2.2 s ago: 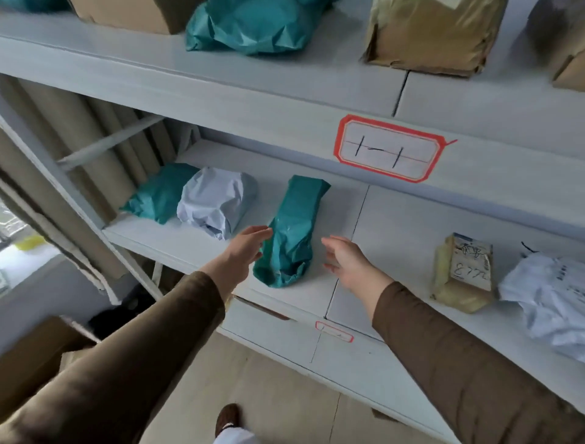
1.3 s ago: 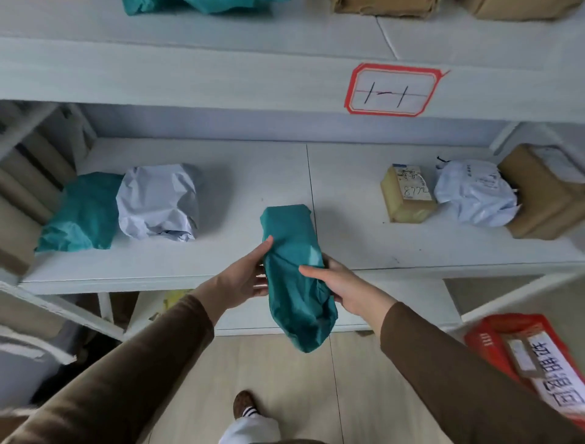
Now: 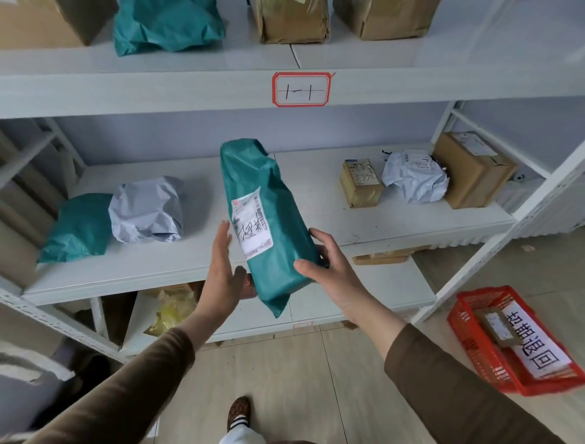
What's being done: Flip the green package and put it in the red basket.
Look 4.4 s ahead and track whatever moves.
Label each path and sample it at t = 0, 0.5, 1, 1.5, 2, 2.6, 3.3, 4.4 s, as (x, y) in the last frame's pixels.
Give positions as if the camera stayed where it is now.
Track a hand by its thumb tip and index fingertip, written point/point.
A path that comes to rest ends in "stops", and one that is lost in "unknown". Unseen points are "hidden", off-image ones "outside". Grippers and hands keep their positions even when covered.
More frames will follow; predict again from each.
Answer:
long green package: (267, 224) (261, 207) (313, 193) (450, 249) outside outside outside (523, 354)
left hand: (247, 263)/(236, 226) (263, 256)/(255, 234) (304, 236)/(296, 214) (422, 274)/(417, 258) outside/(576, 325) outside outside (529, 361)/(519, 360)
right hand: (292, 261)/(304, 233) (290, 250)/(286, 239) (317, 234)/(323, 229) (439, 290)/(448, 286) outside outside outside (535, 356)/(529, 359)

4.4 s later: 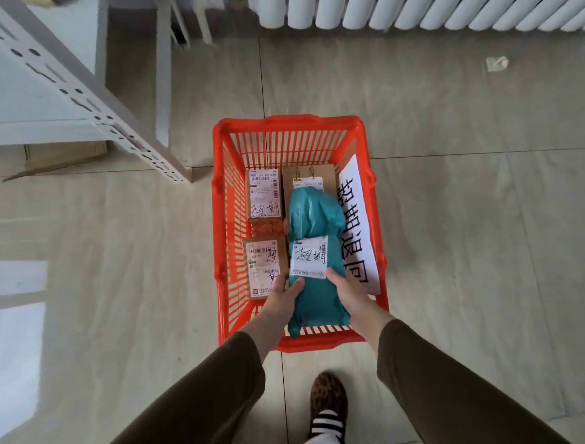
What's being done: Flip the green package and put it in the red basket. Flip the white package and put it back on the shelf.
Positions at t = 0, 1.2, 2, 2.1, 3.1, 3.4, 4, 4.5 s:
left hand: (302, 278)/(296, 269) (302, 290)/(294, 269) unknown

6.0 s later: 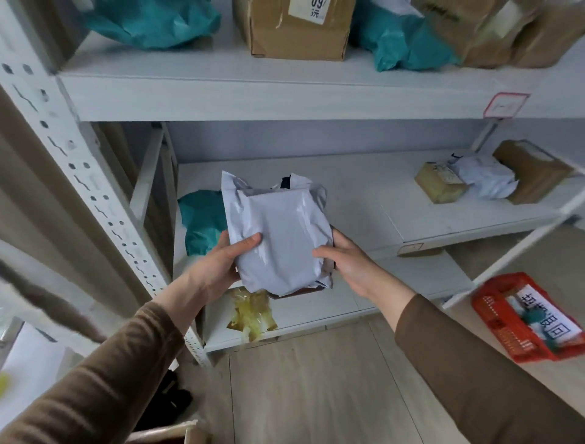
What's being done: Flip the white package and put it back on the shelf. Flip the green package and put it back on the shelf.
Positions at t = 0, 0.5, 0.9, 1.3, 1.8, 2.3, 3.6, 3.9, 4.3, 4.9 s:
white package: (278, 235) (346, 251) (328, 266) (313, 229) (292, 202) (284, 199) (291, 197) stops
flat green package: (202, 221) (202, 221) (202, 221) (202, 221) (202, 221) (202, 221) (259, 212) (292, 224) (341, 232) (307, 255)
left hand: (262, 236)/(253, 225) (332, 292)/(326, 236) (314, 284)/(323, 263) (285, 251)/(267, 237) (292, 219)/(273, 215) (282, 210)/(273, 209) (259, 212)/(256, 211) (301, 236)/(288, 218) (314, 260)/(318, 219) (286, 285)/(296, 262)
right hand: (313, 253)/(308, 232) (401, 238)/(363, 244) (387, 261)/(351, 251) (336, 245)/(348, 222) (312, 205)/(313, 210) (303, 211)/(308, 208) (278, 213)/(276, 213) (324, 230)/(315, 223) (361, 234)/(345, 229) (356, 237)/(324, 242)

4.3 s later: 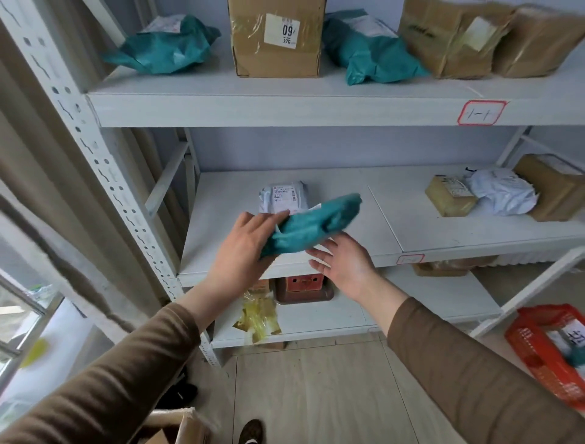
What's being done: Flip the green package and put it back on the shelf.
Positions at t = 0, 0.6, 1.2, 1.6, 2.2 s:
flat green package: (309, 226) (277, 245) (259, 241) (222, 219) (223, 218)
left hand: (280, 248)/(283, 210) (258, 271)/(264, 249) (239, 247)/(226, 242) (210, 237)/(202, 223) (210, 234)/(194, 224)
right hand: (331, 230)/(318, 226) (308, 225)/(289, 233) (271, 245)/(273, 235) (239, 229)/(240, 222) (240, 236)/(241, 230)

